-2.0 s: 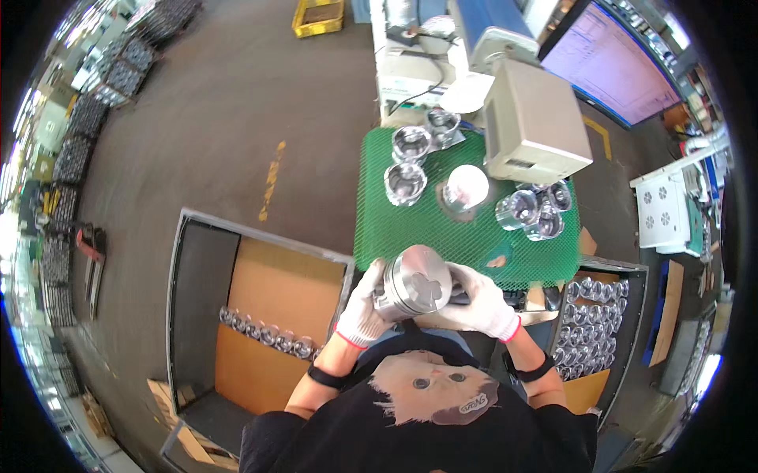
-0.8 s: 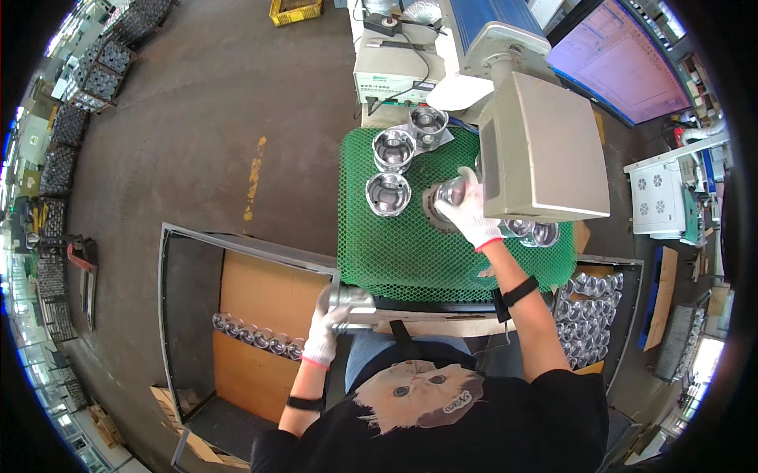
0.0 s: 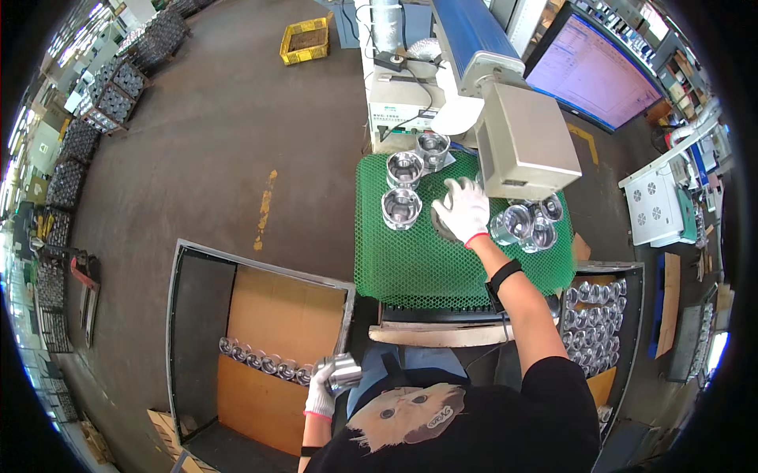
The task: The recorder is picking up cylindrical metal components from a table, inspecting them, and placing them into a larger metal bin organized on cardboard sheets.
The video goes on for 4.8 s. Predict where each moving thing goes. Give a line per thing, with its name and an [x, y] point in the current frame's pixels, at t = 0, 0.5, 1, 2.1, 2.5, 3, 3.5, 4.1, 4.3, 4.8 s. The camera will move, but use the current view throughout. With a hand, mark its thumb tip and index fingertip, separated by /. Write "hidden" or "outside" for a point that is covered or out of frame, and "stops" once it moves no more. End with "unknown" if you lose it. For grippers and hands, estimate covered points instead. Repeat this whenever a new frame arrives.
silver metal piston: [340, 372] [397, 343] [442, 348] [390, 246] stops
silver metal piston: [539, 234] [539, 234] [539, 234] [539, 234] [539, 234] [527, 261] [360, 339] [480, 301] [507, 308] [554, 276]
left hand: [331, 365]/[342, 358] [403, 352]/[386, 310] [420, 313]/[435, 307] [360, 339]/[363, 333] [416, 303]/[413, 297] [353, 329]/[352, 321] [329, 300]/[363, 296] [460, 306]/[478, 308] [461, 298]/[464, 296] [454, 304]/[453, 302]
right hand: [437, 203]/[449, 185] [438, 333]/[428, 337] [470, 322]/[445, 321] [388, 266]/[385, 256] [514, 263]/[518, 263] [518, 262]/[525, 259] [387, 357]/[370, 334] [483, 275]/[459, 281] [524, 288]/[502, 289] [571, 277]/[553, 267]

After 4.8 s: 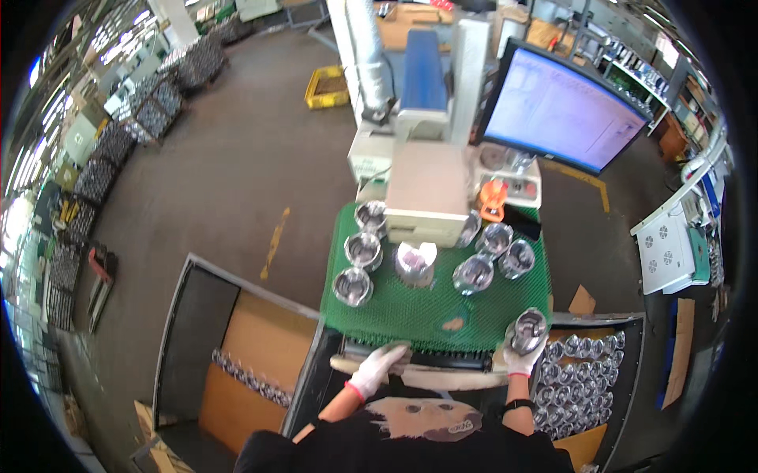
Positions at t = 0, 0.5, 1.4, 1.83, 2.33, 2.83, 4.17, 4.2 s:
silver metal piston: [416, 260] [416, 260] [416, 260] [416, 260] [416, 260] [408, 258] [311, 365] [314, 363]
silver metal piston: [528, 331] [411, 361] [358, 356] [415, 358] [413, 361] [433, 368] [419, 259] [419, 259]
left hand: [401, 346]/[408, 346] [346, 355]/[359, 354] [348, 333]/[373, 343] [318, 324]/[331, 329] [258, 286]/[262, 285] [423, 260]/[420, 243] [303, 357]/[315, 354] [308, 356]/[320, 351]
right hand: [548, 332]/[530, 322] [434, 349]/[421, 347] [347, 369]/[364, 325] [429, 345]/[422, 339] [429, 348]/[419, 343] [452, 355]/[444, 352] [405, 286]/[418, 268] [407, 300]/[419, 282]

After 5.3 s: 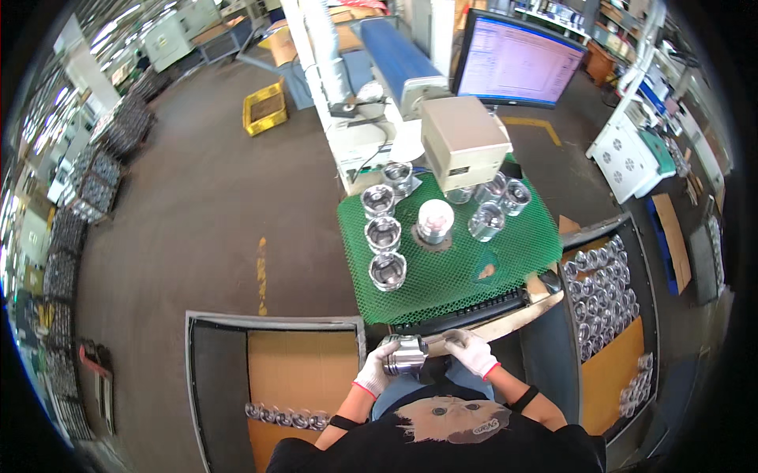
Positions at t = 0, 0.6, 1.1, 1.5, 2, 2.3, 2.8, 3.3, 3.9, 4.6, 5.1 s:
silver metal piston: [405, 355] [415, 348] [430, 279] [425, 275] stops
silver metal piston: hidden hidden hidden hidden hidden hidden hidden [558, 330] [569, 330] [531, 257] [522, 242]
silver metal piston: hidden hidden hidden hidden hidden hidden hidden [581, 310] [587, 307] [546, 231] [531, 219]
left hand: [396, 341]/[408, 337] [394, 340]/[411, 327] [397, 328]/[401, 324] [406, 327]/[410, 326] [427, 335]/[427, 337] [442, 327]/[443, 329] [520, 341]/[509, 343] [503, 368]/[494, 370] [508, 361]/[500, 361] [451, 361]/[445, 356] [366, 386]/[369, 383]
right hand: [447, 344]/[446, 337] [424, 349]/[417, 338] [441, 279]/[440, 271] [449, 294]/[448, 285] [510, 378]/[512, 374] [571, 356]/[569, 355] [568, 339]/[566, 339] [553, 322]/[558, 318] [571, 322]/[576, 316] [537, 243]/[540, 228] [517, 253]/[526, 242]

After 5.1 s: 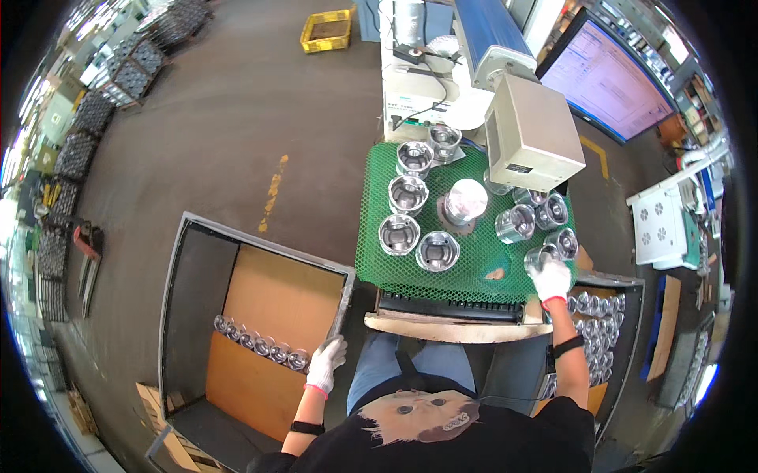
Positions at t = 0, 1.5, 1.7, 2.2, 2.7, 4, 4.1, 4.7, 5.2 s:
silver metal piston: [464, 202] [464, 202] [464, 202] [463, 197] [324, 304] [405, 331] [410, 315] [398, 279] [397, 282]
silver metal piston: [541, 261] [467, 305] [503, 315] [489, 296] [455, 201] [465, 201] stops
left hand: [335, 341]/[340, 337] [428, 289]/[442, 306] [389, 228]/[376, 217] [472, 211]/[460, 181] [319, 301]/[311, 282] [382, 308]/[412, 309] [373, 297]/[415, 302] [376, 280]/[401, 288] [363, 281]/[377, 286]
right hand: [532, 270]/[545, 263] [474, 295]/[463, 287] [519, 303]/[504, 303] [498, 289]/[492, 284] [445, 210]/[459, 183] [414, 335]/[413, 327] [420, 320]/[415, 313] [410, 282]/[423, 245] [408, 272]/[406, 253]

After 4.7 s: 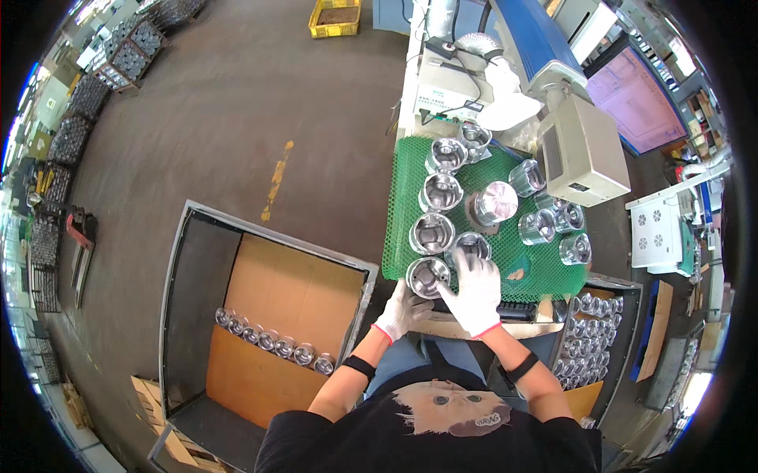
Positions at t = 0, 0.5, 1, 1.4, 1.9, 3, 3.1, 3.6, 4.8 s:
silver metal piston: [470, 250] [466, 254] [540, 311] [550, 322] [438, 305] [257, 283] [251, 283] [268, 309] [259, 317]
silver metal piston: [432, 234] [428, 239] [507, 310] [516, 319] [392, 347] [241, 298] [235, 299] stops
silver metal piston: [428, 278] [426, 280] [516, 347] [520, 356] [429, 374] [256, 310] [251, 310] [243, 309] [243, 309]
silver metal piston: [447, 156] [447, 156] [441, 156] [435, 174] [286, 421] [287, 382] [287, 376] [309, 345] [309, 327]
silver metal piston: [441, 193] [441, 193] [435, 202] [431, 220] [331, 431] [306, 388] [305, 383] [329, 357] [331, 339]
left hand: [401, 277]/[424, 285] [389, 278]/[399, 282] [441, 184]/[445, 166] [432, 196]/[434, 189] [314, 422]/[307, 418] [307, 392]/[298, 386] [306, 385]/[298, 379] [325, 351]/[321, 343] [318, 391]/[311, 382]
right hand: [443, 281]/[459, 245] [435, 270]/[434, 250] [514, 325]/[509, 320] [519, 345]/[518, 328] [436, 341]/[413, 333] [259, 297]/[251, 295] [253, 298]/[244, 294] [278, 317]/[262, 316] [328, 333]/[322, 331]

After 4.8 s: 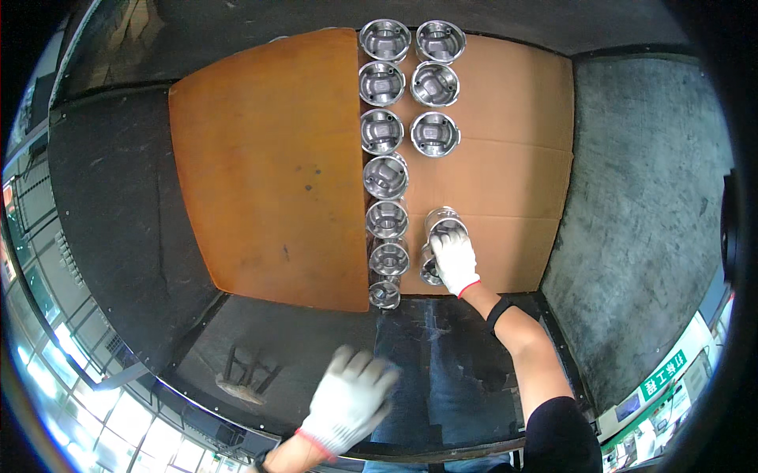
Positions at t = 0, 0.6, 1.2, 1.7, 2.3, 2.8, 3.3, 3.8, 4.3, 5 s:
silver metal piston: [445, 228] [436, 176] [443, 178] [449, 179] stops
silver metal piston: [434, 267] [433, 217] [440, 219] [447, 221] stops
silver metal piston: [576, 461] [576, 461] [576, 461] [576, 461] [560, 456] outside outside [557, 465] [609, 441] [607, 452]
silver metal piston: [606, 465] [606, 465] [606, 465] [606, 465] [606, 465] [606, 465] [606, 465] [616, 449] [536, 472] outside
left hand: [388, 399]/[393, 376] [332, 426]/[327, 412] [329, 381]/[323, 369] [425, 379]/[419, 363] [537, 462]/[541, 445] outside outside/[565, 472] [615, 446]/[635, 422] [547, 463]/[548, 436] outside/[575, 450]
right hand: [439, 252]/[436, 237] [437, 198]/[430, 181] outside outside/[523, 470] [550, 455]/[555, 453] outside outside/[549, 467] [567, 467]/[571, 457] [606, 444]/[620, 438] outside/[545, 461]

